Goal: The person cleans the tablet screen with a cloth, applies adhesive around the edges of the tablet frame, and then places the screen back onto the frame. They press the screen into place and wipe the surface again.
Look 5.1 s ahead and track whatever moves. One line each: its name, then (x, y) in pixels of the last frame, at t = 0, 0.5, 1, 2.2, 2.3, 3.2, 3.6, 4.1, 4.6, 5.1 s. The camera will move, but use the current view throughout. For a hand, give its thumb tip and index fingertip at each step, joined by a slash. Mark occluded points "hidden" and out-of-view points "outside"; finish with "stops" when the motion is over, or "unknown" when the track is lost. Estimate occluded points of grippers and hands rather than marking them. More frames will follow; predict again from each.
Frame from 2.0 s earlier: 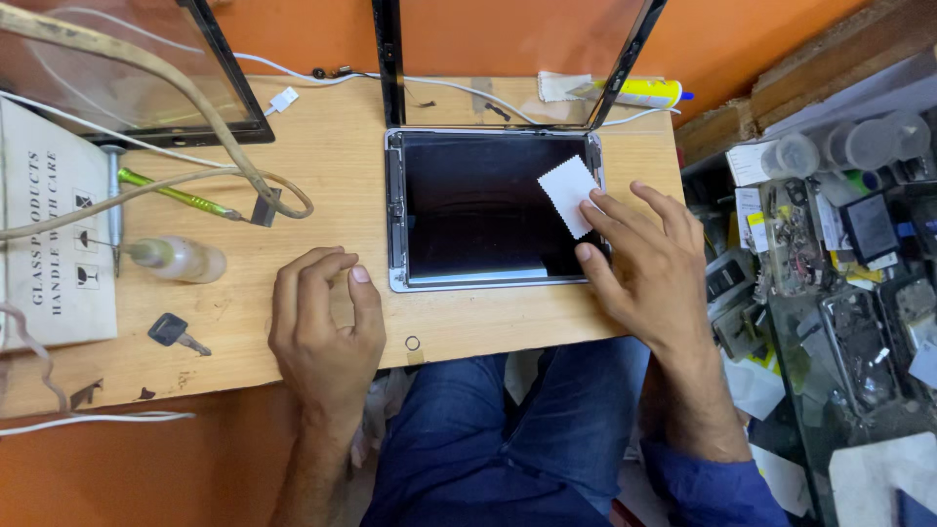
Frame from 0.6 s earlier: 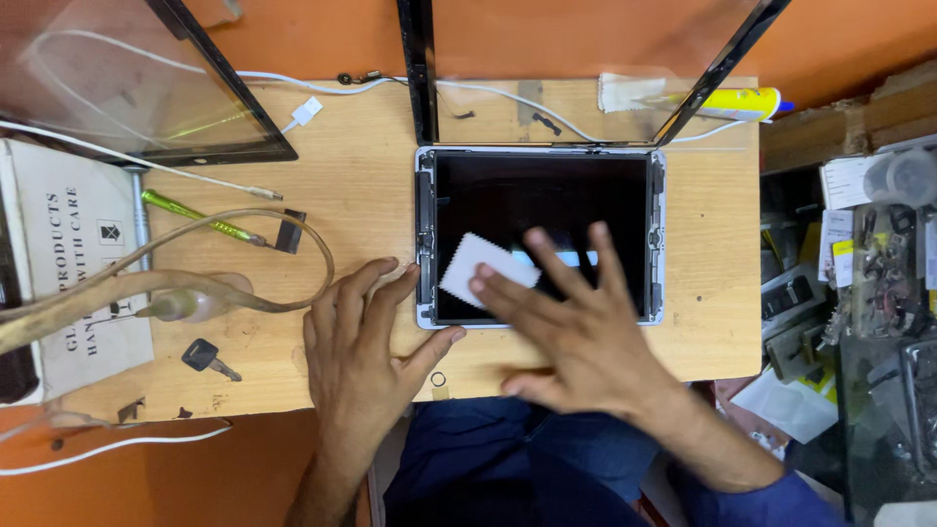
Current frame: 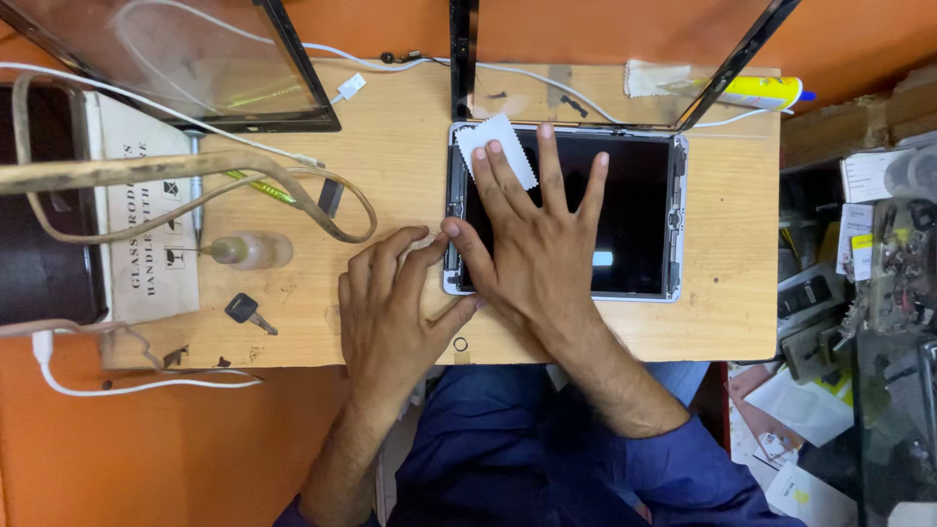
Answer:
white cleaning cloth: (495, 154) (521, 164) (485, 182) (535, 261) (504, 262) (599, 270) (547, 168) (555, 262) (810, 297) hidden
left hand: (477, 305)/(440, 242) (481, 306)/(440, 247) (468, 305)/(447, 243) (483, 322)/(441, 263) (481, 323)/(443, 263) (473, 326)/(434, 269) (478, 324)/(437, 268) (477, 314)/(436, 256) (469, 305)/(428, 244) (473, 318)/(429, 257)
right hand: (452, 224)/(484, 156) (484, 223)/(511, 164) (435, 259)/(478, 188) (486, 351)/(535, 275) (466, 358)/(498, 279) (558, 341)/(587, 277) (535, 232)/(546, 179) (554, 323)/(543, 278) (831, 311)/(821, 282) (760, 301)/(754, 287)

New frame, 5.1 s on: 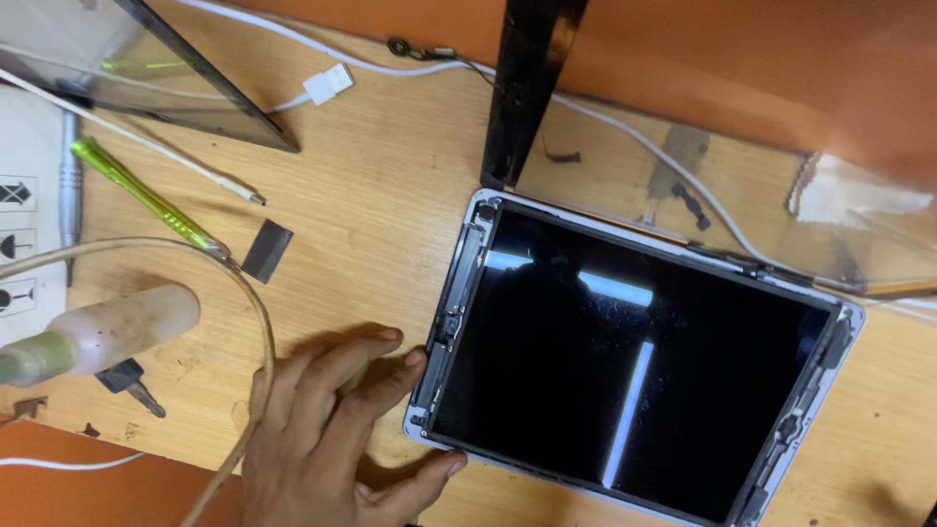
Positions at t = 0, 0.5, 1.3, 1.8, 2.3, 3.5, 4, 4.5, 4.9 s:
yellow and white adhesive tube: outside outside outside outside outside outside (635, 236) (645, 236) (624, 255)
left hand: (457, 453)/(412, 360) (439, 422)/(412, 360) (469, 447)/(427, 386) (415, 468)/(395, 450) (407, 468)/(392, 453) outside (316, 368)/(311, 396) (328, 370)/(332, 365) (329, 368)/(339, 357)

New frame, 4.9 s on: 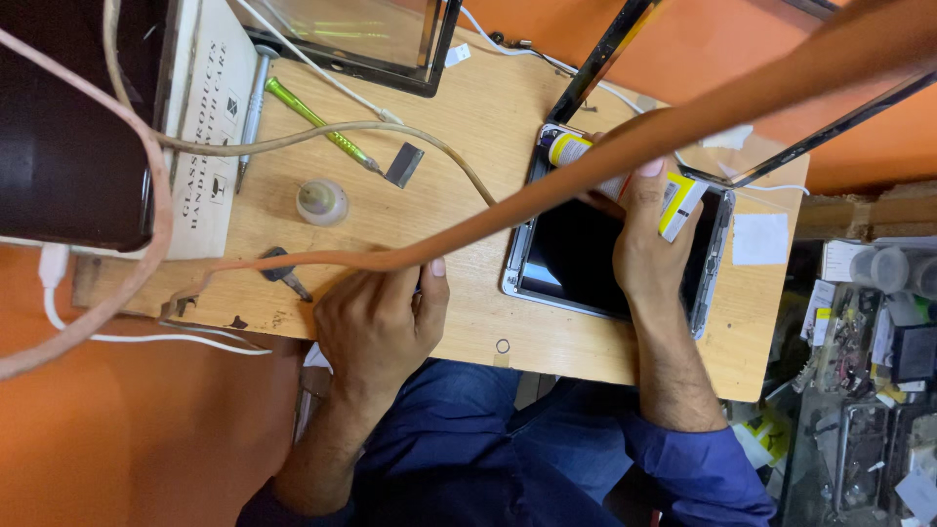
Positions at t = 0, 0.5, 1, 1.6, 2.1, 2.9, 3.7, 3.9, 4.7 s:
yellow and white adhesive tube: (622, 179) (629, 196) (621, 213) (614, 232) (608, 251) (601, 277) (597, 310) (597, 316) (592, 327)
left hand: (434, 258)/(425, 259) (435, 253)/(414, 287) stops
right hand: (655, 159)/(611, 143) (653, 174)/(600, 158) (648, 196)/(596, 178) (644, 220)/(593, 198) (641, 241)/(588, 217) (633, 270)/(585, 240) (628, 306)/(580, 274) (626, 313)/(578, 280) (623, 330)/(576, 293)

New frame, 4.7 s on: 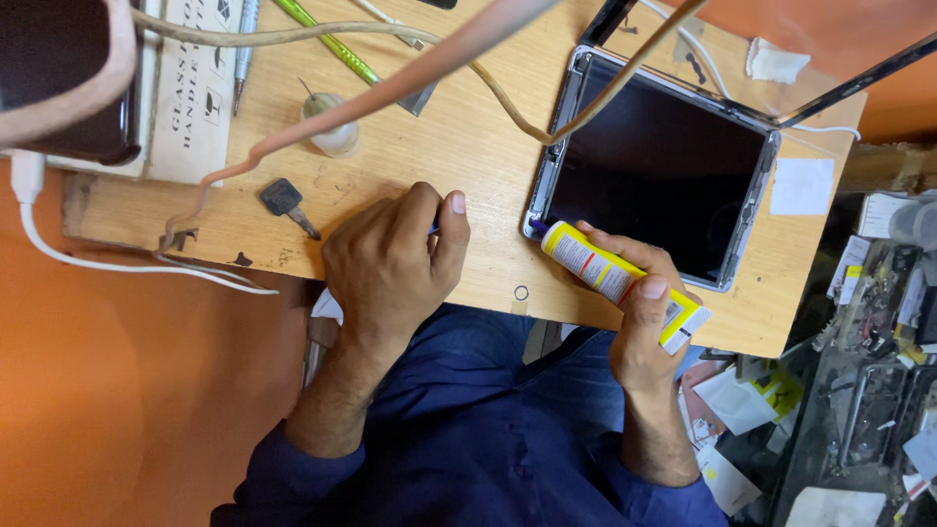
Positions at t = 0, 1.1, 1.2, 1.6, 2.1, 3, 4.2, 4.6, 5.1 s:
yellow and white adhesive tube: (621, 278) (625, 294) (625, 296) (640, 306) (667, 322) (688, 335) (738, 354) (754, 361) (776, 371)
small blue tube cap: (435, 228) (436, 229) (435, 229) (432, 230) (431, 225) (427, 225) (415, 216) (408, 214) (407, 211)
left hand: (457, 194)/(432, 228) (458, 193)/(431, 226) (458, 192)/(431, 228) (459, 194)/(431, 231) (458, 192)/(434, 225) (450, 192)/(427, 227) (433, 187)/(417, 220) (426, 187)/(411, 217) (423, 189)/(409, 217)
right hand: (659, 280)/(604, 241) (661, 300)/(604, 257) (662, 302)/(605, 259) (678, 308)/(621, 267) (709, 328)/(648, 280) (731, 341)/(672, 295) (784, 363)/(724, 315) (799, 373)/(742, 324) (823, 382)/(764, 333)

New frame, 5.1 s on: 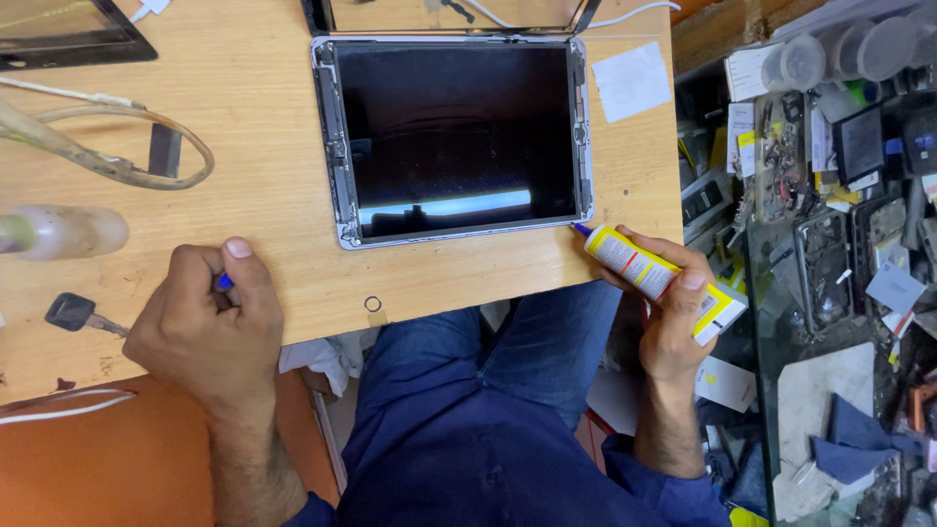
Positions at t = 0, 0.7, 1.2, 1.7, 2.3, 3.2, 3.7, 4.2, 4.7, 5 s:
yellow and white adhesive tube: (662, 278) (674, 276) (680, 276) (625, 294) (458, 286) (502, 283) (562, 330) (693, 80) (682, 79) (680, 85)
small blue tube cap: (224, 281) (225, 281) (225, 281) (229, 285) (239, 284) (231, 280) (262, 305) (291, 330) (281, 326) (286, 315)
left hand: (227, 254)/(233, 285) (229, 255)/(234, 283) (231, 248)/(238, 283) (235, 247)/(228, 286) (245, 244)/(237, 291) (238, 241)/(234, 282) (393, 345)/(403, 360) (306, 283)/(301, 316) (291, 276)/(298, 301) (285, 257)/(292, 295)
right hand: (698, 275)/(646, 242) (715, 274)/(666, 237) (722, 279)/(670, 241) (683, 282)/(605, 264) (473, 287)/(444, 249) (525, 281)/(488, 248) (616, 293)/(551, 298) (738, 49)/(673, 45) (721, 50)/(661, 46) (720, 57)/(659, 54)

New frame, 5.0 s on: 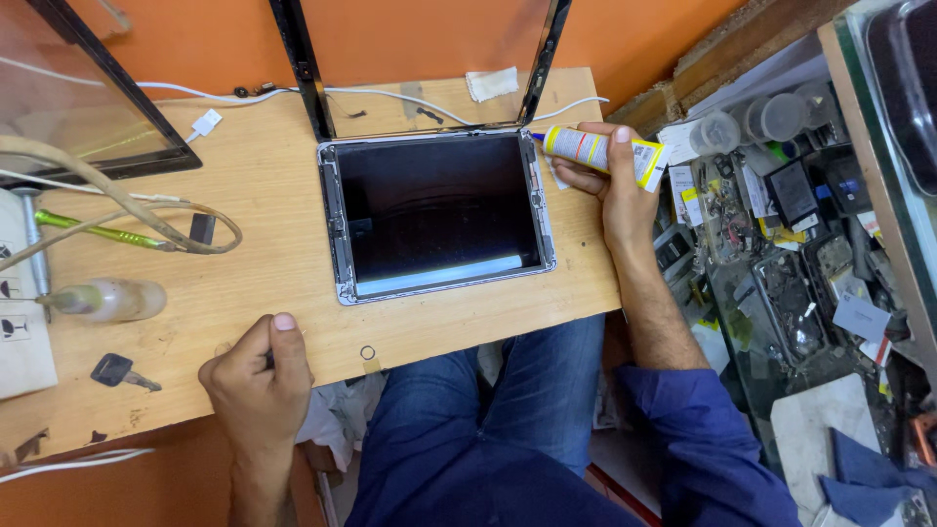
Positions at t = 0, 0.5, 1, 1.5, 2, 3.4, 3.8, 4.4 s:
yellow and white adhesive tube: (603, 152) (608, 158) (613, 173) (615, 184) (616, 196) (629, 224) (628, 229) (630, 246)
small blue tube cap: (285, 369) (293, 354) (296, 355) (293, 357) (294, 358) (301, 354) stops
left hand: (285, 316)/(291, 351) (296, 314)/(298, 347) (295, 315)/(299, 350) (295, 316)/(299, 351) (294, 317)/(298, 351) (303, 313)/(307, 349) stops
right hand: (627, 129)/(583, 131) (628, 137)/(587, 137) (635, 149)/(591, 146) (637, 163)/(595, 158) (637, 175)/(597, 169) (651, 205)/(610, 195) (648, 212)/(610, 201) (651, 230)/(611, 219)

